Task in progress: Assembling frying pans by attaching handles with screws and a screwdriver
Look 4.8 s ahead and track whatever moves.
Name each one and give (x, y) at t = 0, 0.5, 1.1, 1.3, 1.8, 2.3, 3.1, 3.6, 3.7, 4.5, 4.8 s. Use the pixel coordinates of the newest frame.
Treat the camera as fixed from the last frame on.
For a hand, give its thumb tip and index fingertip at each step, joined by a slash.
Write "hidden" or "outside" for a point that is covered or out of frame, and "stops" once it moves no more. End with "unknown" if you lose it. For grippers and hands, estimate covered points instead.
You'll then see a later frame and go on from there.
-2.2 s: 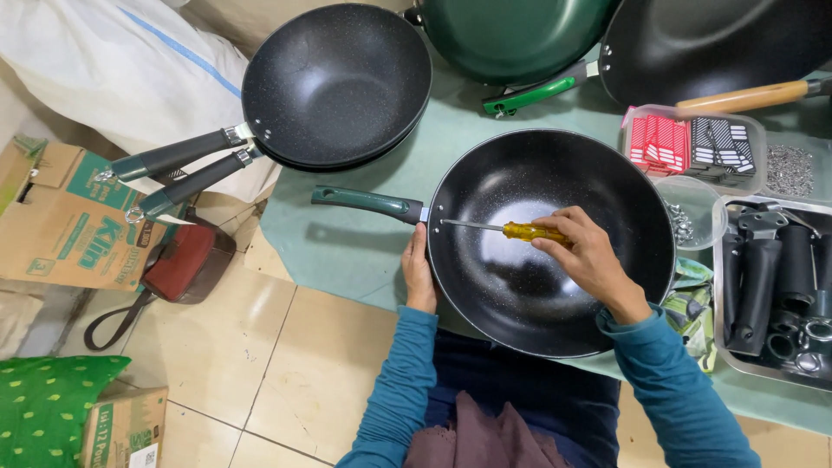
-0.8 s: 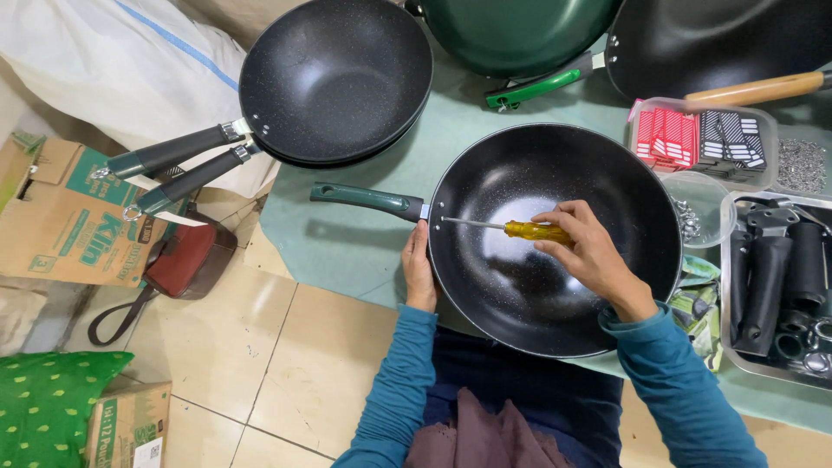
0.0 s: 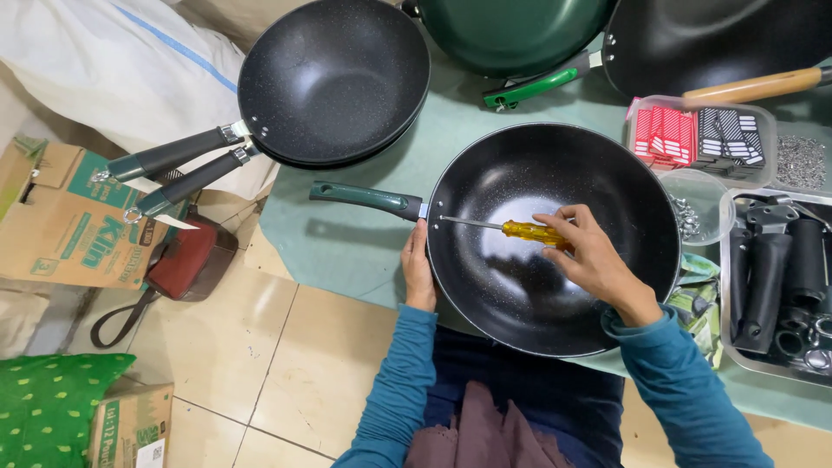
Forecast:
right hand: (544, 253)/(539, 218) (546, 237)/(548, 222) (545, 241)/(547, 214) (547, 230)/(546, 221) (549, 237)/(554, 199) (549, 245)/(545, 211) (557, 243)/(555, 208) (561, 223)/(559, 217) (564, 219)/(557, 219) (561, 237)/(562, 219) (562, 228)/(560, 221)

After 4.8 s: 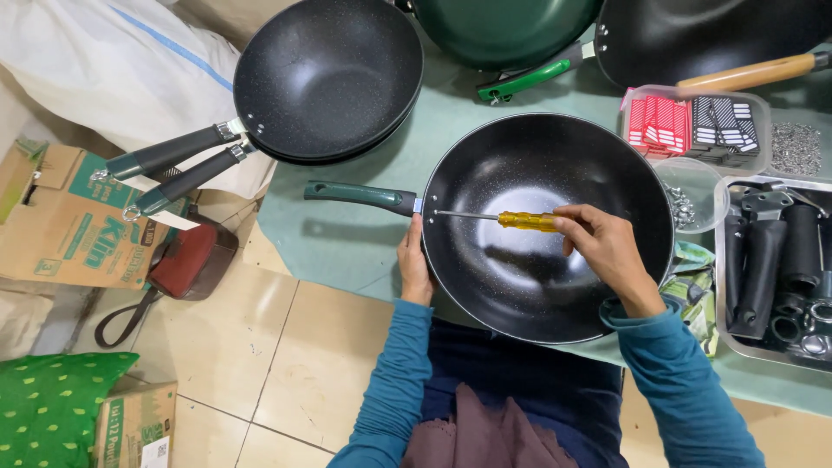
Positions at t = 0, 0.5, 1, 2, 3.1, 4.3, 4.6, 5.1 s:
left hand: (416, 213)/(428, 225) (416, 213)/(428, 223) (416, 213)/(427, 220) (417, 215)/(427, 219) (413, 229)/(418, 218) stops

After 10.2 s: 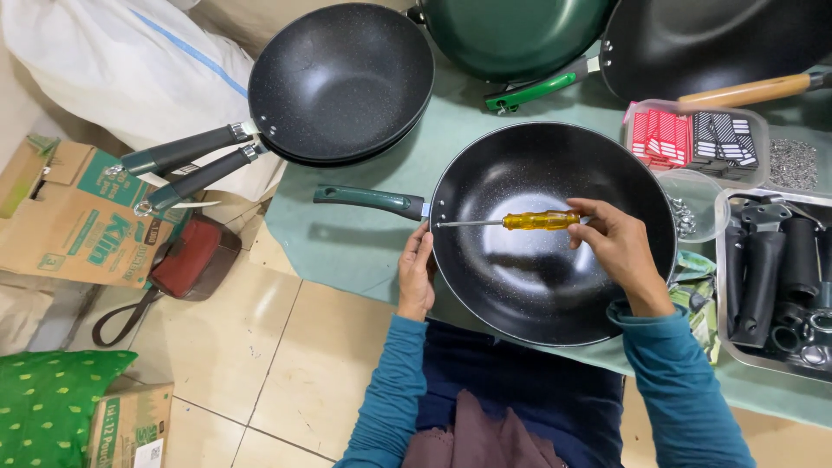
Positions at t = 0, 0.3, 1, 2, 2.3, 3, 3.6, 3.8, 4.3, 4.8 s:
yellow-handled screwdriver: (515, 221) (516, 222) (515, 228) (516, 234) (517, 240) (545, 255) (749, 361) (786, 398) (690, 345) (699, 325)
left hand: (427, 236)/(428, 223) (424, 236)/(426, 223) (426, 236)/(428, 222) (428, 236)/(430, 222) (426, 237)/(427, 223) (436, 254)/(432, 240) (688, 361)/(677, 321) (720, 399)/(714, 357) (643, 352)/(630, 315) (661, 338)/(646, 300)
right hand: (571, 226)/(566, 204) (570, 225)/(566, 208) (569, 227)/(566, 215) (563, 235)/(562, 227) (562, 242)/(561, 232) (585, 261)/(583, 243) (737, 415)/(766, 404) (728, 451)/(764, 450) (642, 379)/(670, 372) (634, 356)/(661, 353)

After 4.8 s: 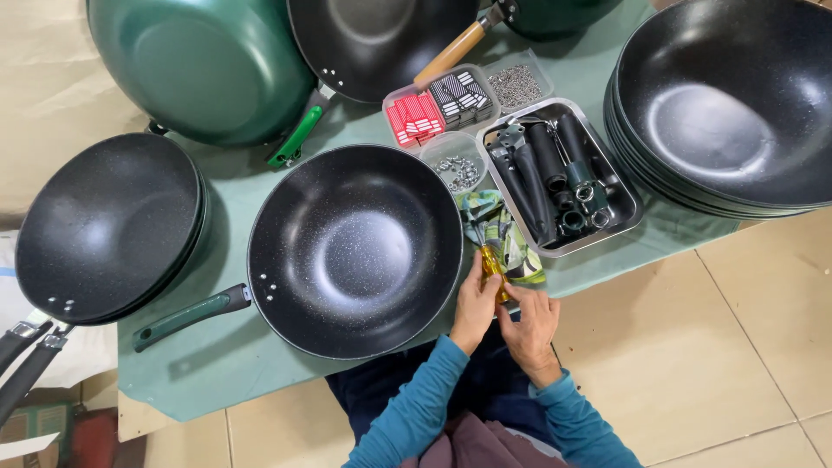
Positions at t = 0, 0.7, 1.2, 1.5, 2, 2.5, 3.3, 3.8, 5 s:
black frying pan with dark green handle: (355, 251) (353, 248) (361, 249) (364, 266) (378, 284) (391, 287) (389, 266) (391, 261) (380, 278)
yellow-handled screwdriver: (489, 259) (474, 270) stops
left hand: (497, 277)/(476, 251) (400, 338)/(420, 328) (392, 339)/(396, 338) (394, 359)/(396, 352) (388, 384)/(393, 384) (409, 387)/(412, 388) (370, 362)/(365, 370) (349, 354)/(343, 350) (337, 365)/(326, 354)
right hand: (494, 301)/(506, 287) (489, 279)/(493, 258) (448, 195)/(447, 182) (458, 214)/(453, 203) (480, 252)/(480, 222) (493, 250)/(490, 222) (493, 262)/(500, 231) (481, 235)/(482, 217) (467, 260)/(472, 260)

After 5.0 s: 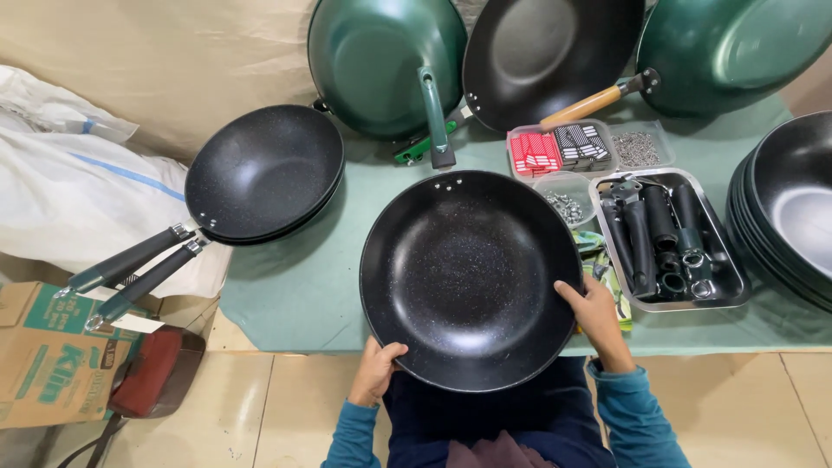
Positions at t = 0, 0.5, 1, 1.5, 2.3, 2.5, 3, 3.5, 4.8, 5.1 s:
black frying pan with dark green handle: (471, 279) (474, 278) (467, 272) (455, 274) (429, 258) (428, 249) (423, 226) stops
left hand: (404, 346)/(396, 334) (397, 311)/(394, 303) (443, 361)/(437, 348) (394, 341)/(387, 333) (392, 326)/(374, 312) (401, 323)/(385, 314) (379, 289)/(367, 282) (383, 314)/(391, 309) (571, 176)/(574, 160) (568, 176)/(570, 162)
right hand: (560, 284)/(562, 287) (560, 302)/(558, 309) (537, 334)/(539, 323) (556, 259)/(550, 256) (511, 285)/(504, 280) (501, 285)/(500, 280) (477, 273)/(491, 260) (474, 289)/(487, 273) (579, 159)/(591, 152) (578, 166)/(588, 157)

